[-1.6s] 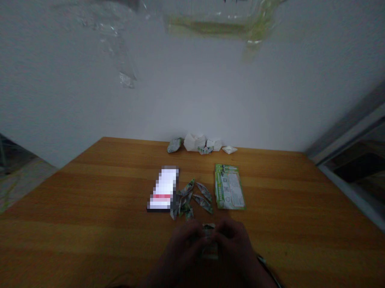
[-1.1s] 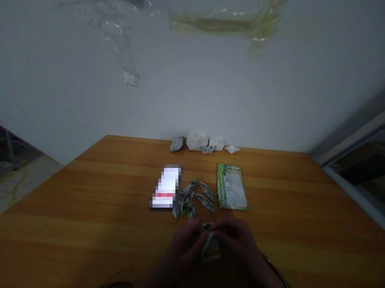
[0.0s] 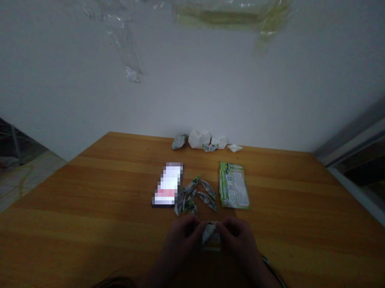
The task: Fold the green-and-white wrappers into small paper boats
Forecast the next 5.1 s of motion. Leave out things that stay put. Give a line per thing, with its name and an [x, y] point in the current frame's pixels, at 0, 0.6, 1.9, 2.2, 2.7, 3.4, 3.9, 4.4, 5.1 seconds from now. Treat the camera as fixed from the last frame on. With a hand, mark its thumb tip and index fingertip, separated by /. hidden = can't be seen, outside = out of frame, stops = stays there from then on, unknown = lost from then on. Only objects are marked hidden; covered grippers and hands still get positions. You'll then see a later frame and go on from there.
green-and-white printed paper wrapper: [211, 236] [211, 239] [214, 236] [212, 239] [208, 230] [214, 218] [214, 219] [218, 219] [220, 222]
left hand: [206, 223]/[202, 235] [208, 225]/[207, 219] [203, 223]/[201, 208] [208, 229]/[211, 232] [201, 222]/[205, 226] [206, 223]/[209, 212] [210, 228]/[213, 233] [210, 226]/[214, 218] [211, 225]/[214, 228]
right hand: [216, 223]/[217, 233] [217, 224]/[221, 236] [208, 234]/[206, 242] [204, 239]/[203, 250] [211, 233]/[211, 240] [217, 227]/[215, 231] [216, 224]/[219, 230] [216, 224]/[224, 234] [218, 218]/[220, 207]

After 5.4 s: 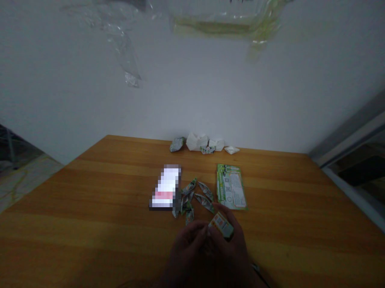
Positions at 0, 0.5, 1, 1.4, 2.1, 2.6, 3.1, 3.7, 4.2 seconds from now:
green-and-white printed paper wrapper: [220, 226] [215, 224] [208, 229] [204, 235] [204, 235] [204, 236] [204, 236] [205, 229] [206, 224]
left hand: [212, 230]/[214, 230] [203, 221]/[203, 209] [206, 228]/[203, 225] [204, 228]/[202, 226] [203, 226]/[202, 239] [203, 231]/[206, 232] [210, 231]/[201, 220] unknown
right hand: [210, 226]/[214, 208] [213, 227]/[213, 211] [211, 225]/[212, 209] [211, 230]/[208, 227] [210, 243]/[205, 224] [209, 225]/[212, 235] [210, 227]/[210, 230] unknown

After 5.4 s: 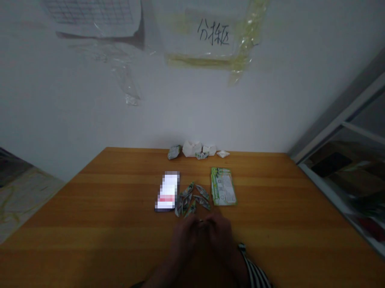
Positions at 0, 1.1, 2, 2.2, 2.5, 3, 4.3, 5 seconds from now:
right hand: [208, 221]/[204, 226] [210, 220]/[206, 215] [209, 227]/[205, 219] [207, 223]/[204, 220] [208, 224]/[205, 226] [208, 225]/[206, 219] [209, 234]/[207, 210] [212, 231]/[208, 210]

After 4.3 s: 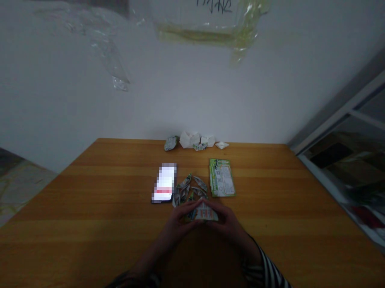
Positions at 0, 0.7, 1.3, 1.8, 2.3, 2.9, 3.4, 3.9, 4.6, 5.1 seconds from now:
left hand: [200, 222]/[199, 202] [200, 223]/[203, 202] [198, 209]/[199, 198] [193, 211]/[199, 211] [199, 219]/[201, 206] [204, 224]/[209, 210] [197, 209]/[199, 206] [197, 207]/[201, 208] [199, 214]/[204, 211] [203, 218]/[208, 211]
right hand: [207, 225]/[204, 202] [209, 222]/[206, 202] [209, 208]/[208, 197] [211, 212]/[207, 210] [207, 218]/[205, 204] [207, 217]/[207, 211] [206, 217]/[202, 207] [207, 220]/[197, 210] [202, 221]/[200, 220] [207, 215]/[201, 217]

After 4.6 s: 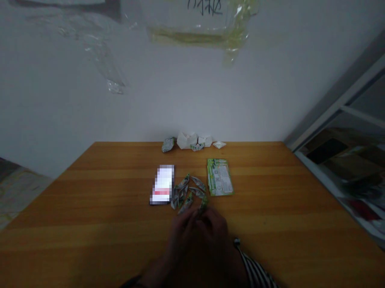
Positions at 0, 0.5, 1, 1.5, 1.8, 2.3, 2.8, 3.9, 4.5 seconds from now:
green-and-white printed paper wrapper: [202, 208] [205, 209] [205, 212] [197, 215] [194, 215] [198, 208] [195, 211] [194, 217] [201, 220]
left hand: [197, 214]/[202, 211] [201, 218]/[206, 210] [202, 223]/[207, 210] [196, 218]/[198, 204] [196, 220]/[199, 206] [197, 216]/[198, 198] [191, 208]/[194, 201] unknown
right hand: [200, 221]/[198, 220] [205, 215]/[199, 217] [202, 218]/[200, 219] [207, 219]/[199, 216] [202, 224]/[195, 214] [208, 212]/[203, 208] [198, 220]/[199, 203] [199, 227]/[197, 211] [206, 217]/[213, 215]

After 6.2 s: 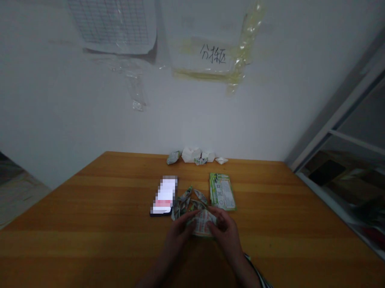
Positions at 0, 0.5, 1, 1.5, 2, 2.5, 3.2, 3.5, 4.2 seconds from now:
green-and-white printed paper wrapper: [203, 223] [202, 217] [204, 224] [202, 227] [205, 228] [202, 230] [205, 232] [204, 232] [202, 227]
left hand: [197, 221]/[199, 213] [198, 222]/[199, 212] [195, 220]/[198, 215] [204, 229]/[201, 222] [204, 229]/[198, 231] [200, 227]/[202, 215] [199, 233]/[207, 222] [199, 233]/[205, 224] [202, 234]/[205, 237]
right hand: [208, 223]/[210, 210] [206, 229]/[205, 216] [211, 220]/[207, 215] [208, 226]/[203, 222] [206, 226]/[206, 213] [209, 224]/[208, 219] [208, 228]/[208, 222] [208, 231]/[206, 223] [208, 231]/[205, 234]

